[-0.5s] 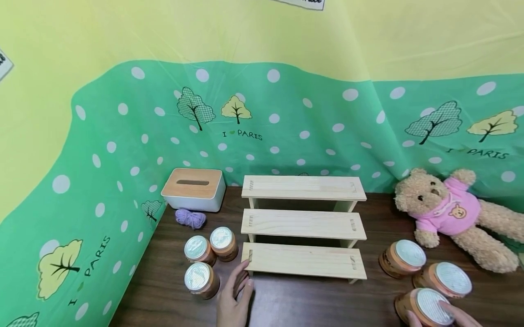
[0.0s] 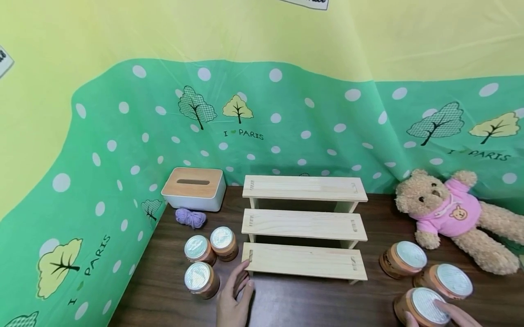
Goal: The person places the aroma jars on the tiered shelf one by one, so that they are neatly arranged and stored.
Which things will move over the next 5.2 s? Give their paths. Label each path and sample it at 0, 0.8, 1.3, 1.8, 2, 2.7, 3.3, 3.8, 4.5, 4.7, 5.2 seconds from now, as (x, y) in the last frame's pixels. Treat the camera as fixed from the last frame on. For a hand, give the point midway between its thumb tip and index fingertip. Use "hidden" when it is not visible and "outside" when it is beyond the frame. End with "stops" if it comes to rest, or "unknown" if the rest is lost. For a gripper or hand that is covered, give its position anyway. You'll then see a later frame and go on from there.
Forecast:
orange aroma jar with silver lid: hidden (405, 280) (391, 261) (373, 246) (366, 239) (335, 216) (317, 206) (303, 198) (288, 186) (287, 183) (280, 182)

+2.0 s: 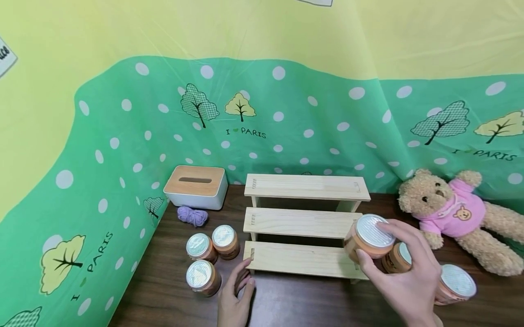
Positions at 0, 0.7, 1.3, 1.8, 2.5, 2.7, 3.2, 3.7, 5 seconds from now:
orange aroma jar with silver lid: (368, 239) (338, 216) (319, 205) (306, 197) (290, 185) (289, 182) (282, 181) (273, 177) (267, 172)
right hand: (382, 236) (347, 215) (329, 203) (314, 194) (299, 181) (297, 178) (290, 177) (280, 174) (273, 168)

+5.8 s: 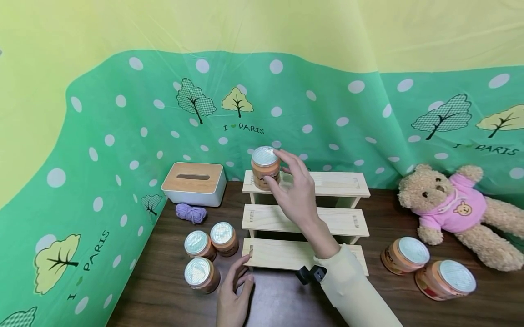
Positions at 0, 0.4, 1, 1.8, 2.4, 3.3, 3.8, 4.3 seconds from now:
right hand: (278, 164) (286, 170) (306, 185) (347, 215) (378, 240) (424, 264) (443, 266) (467, 264)

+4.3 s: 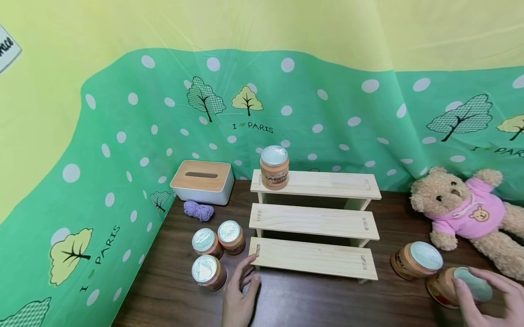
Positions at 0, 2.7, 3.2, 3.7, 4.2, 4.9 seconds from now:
orange aroma jar with red label: (458, 288) (468, 288) (483, 278) (473, 263) (444, 250) (420, 227)
right hand: (484, 273) (487, 282) (502, 273) (494, 253) (460, 243) (434, 220)

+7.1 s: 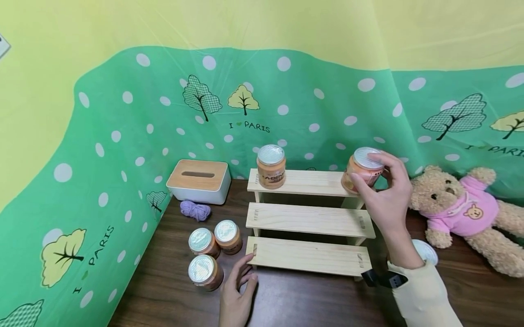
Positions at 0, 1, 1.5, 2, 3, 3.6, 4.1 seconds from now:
right hand: (371, 166) (377, 168) (386, 173) (398, 190) (419, 232) (426, 245) (429, 251)

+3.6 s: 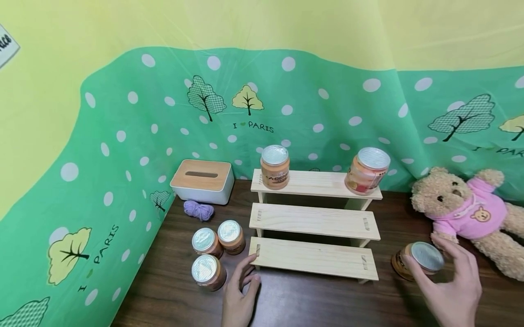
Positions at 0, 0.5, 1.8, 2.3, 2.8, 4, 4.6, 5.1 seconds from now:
orange aroma jar with silver lid: (418, 261) (418, 261) (418, 261) (416, 261) (419, 261) (427, 253) (419, 241) (406, 230)
right hand: (432, 247) (435, 254) (431, 259) (430, 261) (433, 262) (440, 252) (432, 237) (418, 226)

